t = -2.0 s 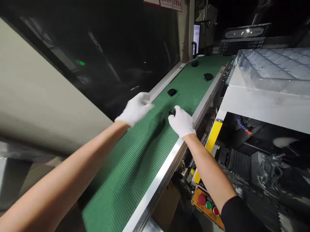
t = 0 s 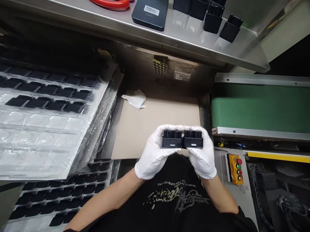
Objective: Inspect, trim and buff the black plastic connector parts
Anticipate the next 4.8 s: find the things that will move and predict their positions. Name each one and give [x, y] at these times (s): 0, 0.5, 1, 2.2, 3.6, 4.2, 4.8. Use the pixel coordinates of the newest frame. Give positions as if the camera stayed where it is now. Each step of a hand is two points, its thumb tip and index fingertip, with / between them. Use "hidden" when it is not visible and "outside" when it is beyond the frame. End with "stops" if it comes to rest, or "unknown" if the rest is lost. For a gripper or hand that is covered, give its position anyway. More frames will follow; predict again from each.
black plastic connector: [193, 139] [198, 140] [199, 142] [189, 135] [191, 149] [187, 146] [191, 134]
black plastic connector: [172, 139] [181, 137] [180, 139] [177, 134] [176, 147] [176, 145] [169, 136]
left hand: [182, 147]/[175, 130] [190, 147]/[183, 129] [190, 148]/[184, 130] [180, 140]/[182, 120] [180, 146]/[180, 126] [175, 144]/[182, 123] [169, 137]/[174, 133]
right hand: [186, 146]/[192, 130] [188, 146]/[196, 131] [188, 146]/[198, 131] [185, 141]/[189, 125] [191, 147]/[190, 130] [188, 145]/[180, 128] [191, 138]/[187, 131]

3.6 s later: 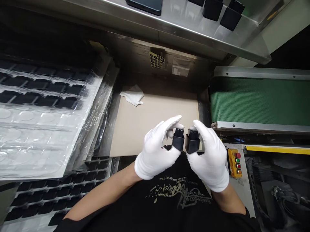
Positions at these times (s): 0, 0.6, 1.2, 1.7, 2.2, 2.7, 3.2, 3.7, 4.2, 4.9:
black plastic connector: [193, 141] [189, 138] [191, 129] [188, 133] [183, 131] [187, 134] [183, 133] [190, 137] [189, 139] [191, 136]
black plastic connector: [178, 139] [178, 137] [170, 130] [163, 134] [163, 131] [166, 134] [166, 137] [166, 137] [167, 140] [165, 143]
left hand: [182, 139]/[182, 117] [176, 137]/[183, 114] [169, 131]/[174, 127] [155, 119]/[174, 128] [159, 119]/[175, 126] [173, 132]/[174, 123] [175, 142]/[171, 133] [178, 143]/[176, 131] [178, 149]/[178, 134] [178, 149]/[178, 139]
right hand: [192, 140]/[192, 121] [190, 138]/[181, 121] [192, 132]/[188, 126] [196, 129]/[185, 125] [193, 127]/[181, 125] [192, 131]/[186, 127] [177, 138]/[181, 129] [182, 143]/[184, 129] [182, 144]/[182, 132] [181, 143]/[185, 131]

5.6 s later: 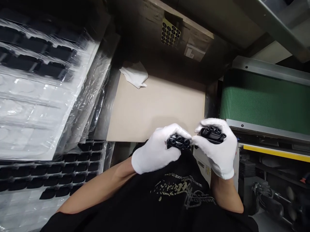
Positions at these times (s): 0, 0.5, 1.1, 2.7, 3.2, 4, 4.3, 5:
black plastic connector: [213, 134] [210, 129] [215, 133] [191, 129] stops
black plastic connector: [179, 142] [179, 136] [176, 137] [182, 128] stops
black plastic connector: hidden hidden hidden hidden hidden [298, 196] [298, 196] [304, 199]
left hand: [176, 148]/[189, 141] [175, 138]/[188, 135] [178, 144]/[191, 139] [164, 156]/[154, 157] unknown
right hand: [189, 136]/[201, 125] [186, 130]/[196, 115] [197, 130]/[204, 120] [186, 159]/[182, 155] [183, 177]/[181, 173] [290, 208]/[287, 207] [293, 209]/[292, 210] [289, 208]/[292, 210]

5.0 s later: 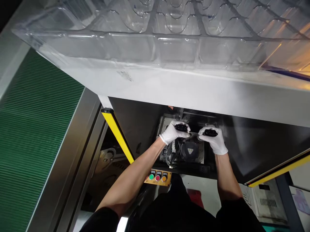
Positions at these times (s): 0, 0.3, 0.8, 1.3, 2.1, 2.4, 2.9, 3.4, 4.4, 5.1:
black plastic connector: outside outside outside outside outside outside outside [132, 224] [213, 129] [211, 131]
black plastic connector: outside outside outside outside outside outside outside outside [181, 127] [181, 130]
black plastic connector: [181, 128] [180, 127] [179, 124] [96, 202] outside outside outside stops
black plastic connector: [210, 133] [210, 132] [211, 132] [178, 156] outside outside stops
left hand: [192, 137]/[188, 131] [193, 137]/[188, 131] [193, 133]/[188, 126] [95, 187]/[117, 192] outside outside outside outside [194, 133]/[188, 130] [197, 124]/[188, 126]
right hand: [199, 135]/[201, 133] [200, 136]/[201, 134] [199, 136]/[201, 133] [178, 153]/[174, 157] outside outside outside unknown

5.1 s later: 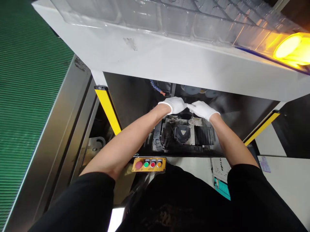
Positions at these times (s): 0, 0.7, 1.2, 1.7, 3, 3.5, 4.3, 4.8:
black air blow gun: hidden hidden hidden hidden hidden hidden [132, 221] outside
left hand: [188, 107]/[180, 108] [185, 107]/[182, 113] [183, 105]/[182, 111] [177, 107]/[178, 109] outside outside outside outside
right hand: [187, 106]/[192, 113] [192, 106]/[191, 113] [194, 105]/[192, 115] [199, 104]/[193, 111] [149, 168]/[149, 155] unknown

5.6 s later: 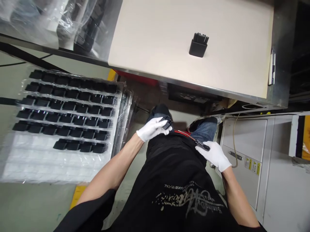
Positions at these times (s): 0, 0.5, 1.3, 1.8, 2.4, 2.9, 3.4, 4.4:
black plastic connector: [166, 122] [167, 126] [196, 119] [205, 127] [185, 124] [103, 88] [74, 65] [120, 139]
black air blow gun: [202, 145] [199, 140] [282, 122] [257, 112] [248, 108] hidden hidden hidden
white wiping cloth: outside outside outside outside outside outside outside [156, 126]
left hand: [170, 121]/[167, 126] [167, 129]/[165, 128] [202, 120]/[197, 125] [213, 127]/[205, 135] [188, 121]/[191, 137] [111, 87]/[129, 104] [86, 66]/[103, 83] [133, 132]/[138, 141]
right hand: [197, 147]/[204, 153] [197, 143]/[203, 148] [263, 116]/[262, 115] [249, 110]/[251, 109] [241, 123]/[246, 121] outside unknown

